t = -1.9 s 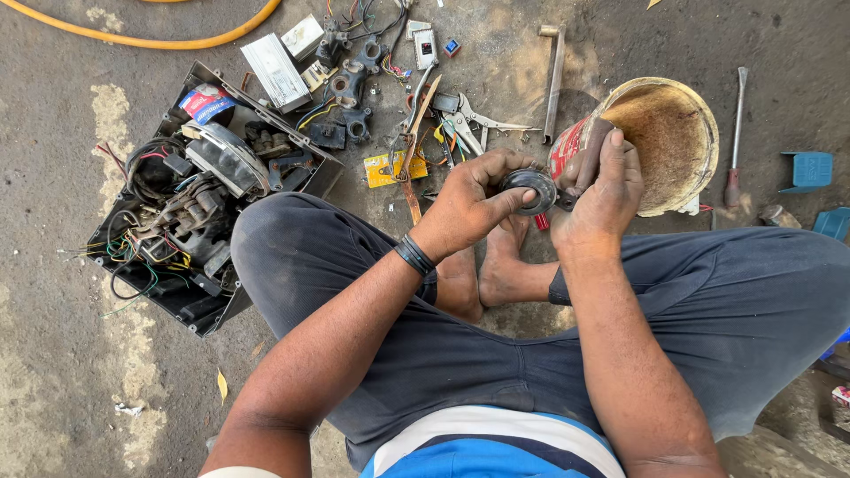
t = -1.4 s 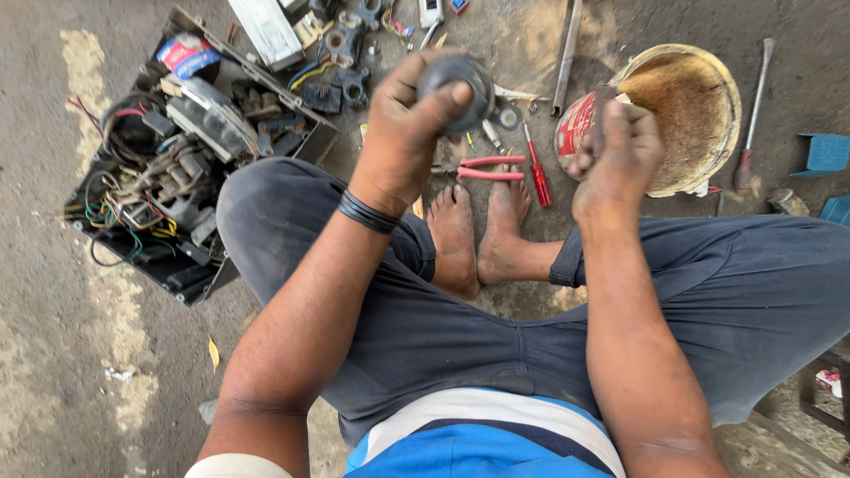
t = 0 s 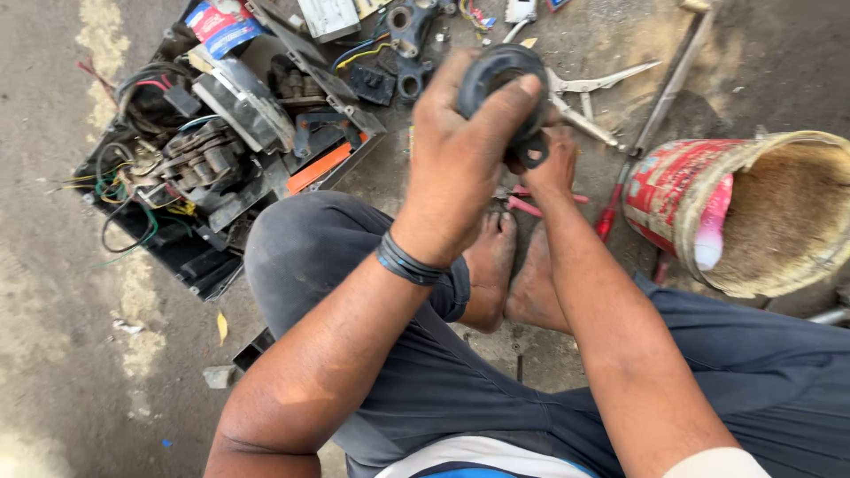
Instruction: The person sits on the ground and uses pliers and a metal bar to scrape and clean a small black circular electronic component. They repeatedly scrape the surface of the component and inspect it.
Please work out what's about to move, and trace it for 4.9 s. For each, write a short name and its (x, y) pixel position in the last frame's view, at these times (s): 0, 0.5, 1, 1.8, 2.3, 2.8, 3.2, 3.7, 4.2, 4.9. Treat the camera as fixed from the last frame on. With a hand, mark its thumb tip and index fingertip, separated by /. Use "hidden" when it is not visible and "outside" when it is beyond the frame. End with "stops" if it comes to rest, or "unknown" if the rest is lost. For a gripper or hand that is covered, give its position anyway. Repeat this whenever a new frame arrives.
small round black horn: (503, 93) (521, 192) (553, 226) (593, 270) (559, 230) (621, 277) (621, 292) (618, 300) (625, 300) (607, 284)
orange-handled scissors: hidden (588, 191) (593, 264) (608, 240) (684, 254) (692, 304) (686, 316) (661, 314) (669, 306) (657, 286)
left hand: (527, 78)/(525, 81) (540, 113)/(551, 168) (595, 251)/(587, 236) (598, 249)/(589, 238) (592, 245)/(605, 188) (634, 288)/(657, 236) (647, 317)/(668, 247) (656, 324)/(672, 259) (660, 322)/(674, 262) (653, 317)/(658, 255)
right hand: (526, 136)/(534, 130) (583, 179)/(586, 188) (582, 306)/(588, 282) (572, 293)/(593, 247) (669, 264)/(674, 236) (661, 283)/(684, 296) (663, 290)/(686, 302) (651, 292)/(677, 301) (648, 288)/(671, 305) (634, 286)/(656, 287)

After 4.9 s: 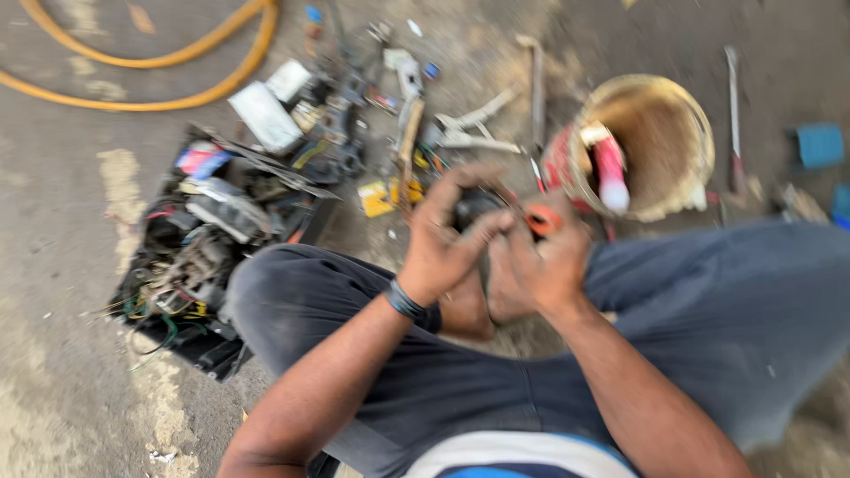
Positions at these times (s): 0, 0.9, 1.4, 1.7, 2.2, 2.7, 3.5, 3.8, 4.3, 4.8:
small round black horn: (479, 211) (498, 216) (502, 209) (511, 213) (517, 226) (515, 230) (430, 175) (487, 239) (451, 201) (420, 168)
orange-handled scissors: (535, 218) (555, 216) (560, 215) (580, 213) (581, 237) (572, 239) (543, 251) (525, 282) (522, 259) (525, 276)
left hand: (518, 225)/(502, 181) (523, 227)/(512, 182) (529, 221)/(519, 179) (537, 226)/(527, 176) (545, 243)/(530, 179) (543, 241)/(525, 176) (442, 157)/(437, 139) (507, 261)/(505, 231) (571, 453)/(591, 427) (430, 142)/(420, 146)
right hand: (520, 223)/(536, 220) (534, 209)/(545, 219) (538, 216)/(551, 221) (551, 210)/(562, 221) (551, 224)/(571, 227) (546, 228)/(562, 231) (505, 252)/(520, 233) (505, 243)/(516, 230) (511, 238)/(519, 228) (477, 220)/(484, 197)

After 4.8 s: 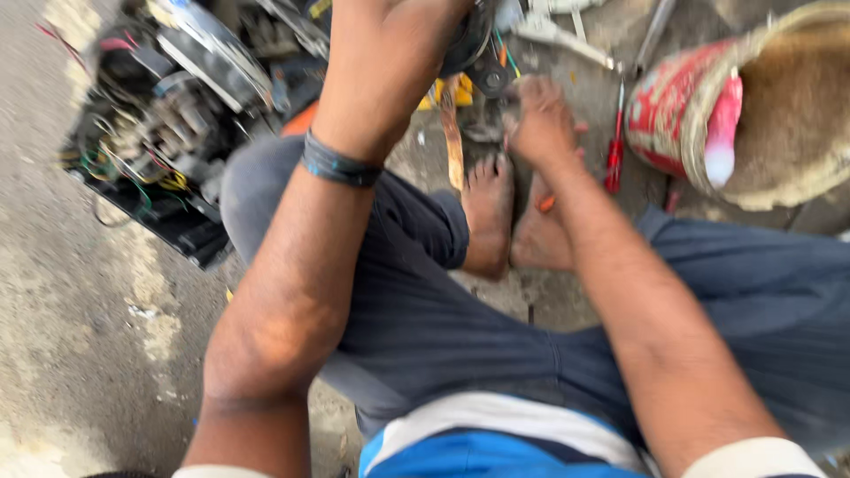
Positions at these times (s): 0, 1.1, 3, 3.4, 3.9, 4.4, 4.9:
small round black horn: (465, 33) (558, 130) (570, 122) (602, 118) (597, 113) (576, 128) (582, 118)
left hand: outside (570, 139)/(557, 138) (588, 98)/(581, 95) (626, 83)/(603, 95) (620, 70)/(595, 94) (601, 61)/(585, 74) (609, 65)/(587, 89)
right hand: (502, 118)/(517, 87) (594, 152)/(607, 122) (615, 112)/(625, 120) (640, 92)/(642, 127) (642, 92)/(643, 116) (627, 89)/(628, 123) (635, 98)/(632, 130)

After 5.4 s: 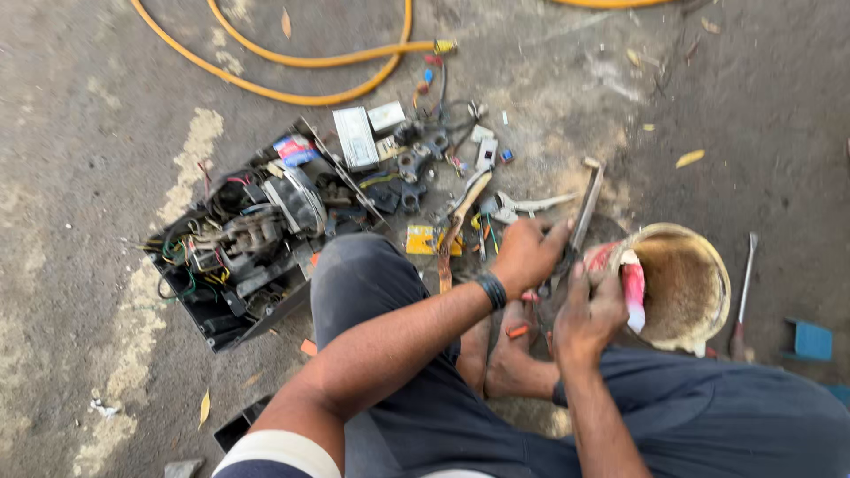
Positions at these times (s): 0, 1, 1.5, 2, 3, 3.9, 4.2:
small round black horn: (560, 260) (569, 261) (574, 273) (578, 270) (559, 271) (566, 275) (558, 269)
left hand: (576, 229)/(563, 250) (576, 238)/(561, 257) (575, 236)/(560, 250) (573, 232)/(559, 249) (571, 231)/(555, 255) (564, 239)/(549, 257) (565, 237)/(547, 259)
right hand: (593, 254)/(592, 278) (590, 258)/(589, 282) (586, 258)/(585, 282) (587, 258)/(585, 277) (585, 258)/(586, 280) stops

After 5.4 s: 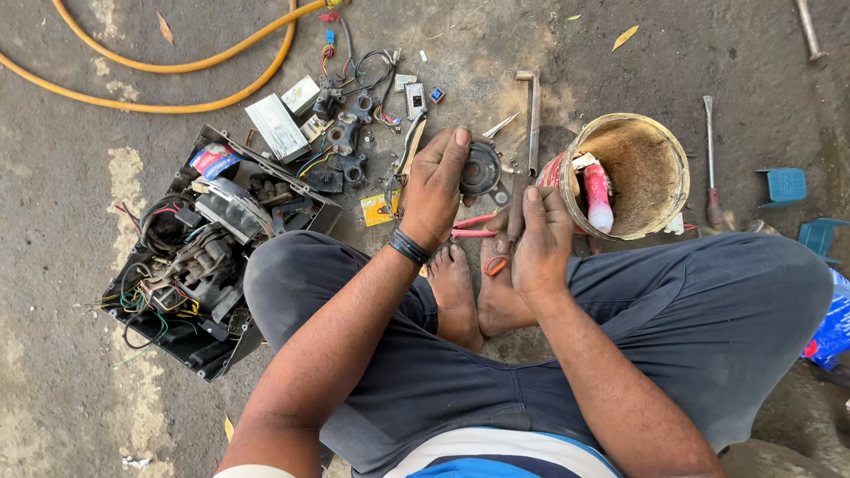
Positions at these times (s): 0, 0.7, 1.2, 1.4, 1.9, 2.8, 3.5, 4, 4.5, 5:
small round black horn: (477, 169) (488, 180) (477, 197) (481, 204) hidden hidden hidden (471, 186) (469, 193) (479, 199)
folded brown sandpaper strip: (517, 210) (543, 193) (506, 208) (491, 216) hidden hidden hidden (502, 221) (496, 225) (516, 217)
left hand: (458, 135)/(483, 153) (476, 154)/(497, 160) (466, 154)/(490, 177) (486, 161)/(504, 169) (489, 173)/(508, 155) (494, 181)/(503, 152) (495, 175)/(503, 147) (462, 149)/(500, 139) (450, 149)/(498, 152) (465, 152)/(513, 162)
right hand: (533, 189)/(521, 207) (554, 182)/(545, 191) (512, 196)/(517, 202) (502, 194)/(512, 194) (505, 201)/(512, 203) (516, 202)/(521, 207) (512, 202)/(520, 207) (544, 214)/(544, 213) (494, 232)/(505, 219) (511, 221)/(527, 211)

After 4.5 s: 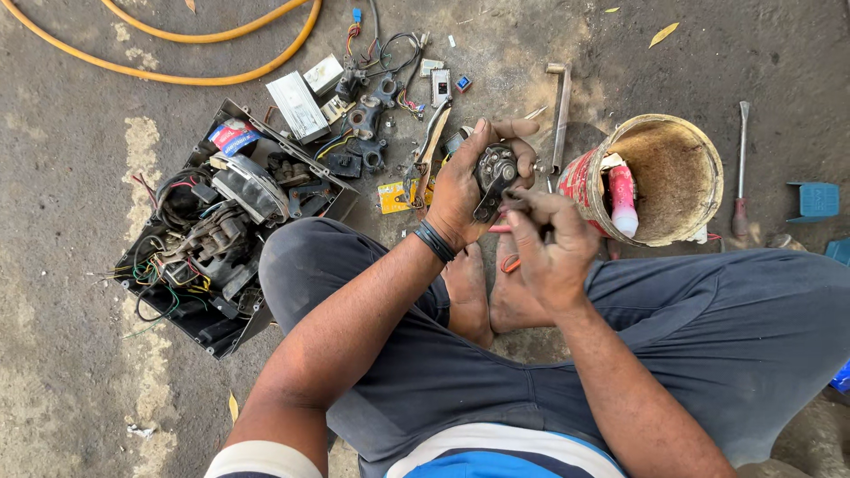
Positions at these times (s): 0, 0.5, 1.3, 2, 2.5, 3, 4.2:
small round black horn: (495, 170) (506, 177) (524, 192) (507, 181) (512, 174) (535, 178) (500, 199)
folded brown sandpaper strip: (521, 206) (543, 198) (531, 198) (539, 208) (531, 217) (601, 167) (521, 200)
left hand: (480, 122)/(529, 128) (496, 125)/(546, 140) (525, 155)/(546, 133) (498, 131)/(547, 138) (498, 135)/(534, 129) (547, 181)/(544, 160) (457, 128)/(505, 168)
right hand: (518, 213)/(531, 199) (538, 203)/(555, 193) (536, 188)/(546, 178) (542, 207)/(567, 178) (518, 216)/(526, 215) (580, 180)/(603, 178) (511, 201)/(532, 187)

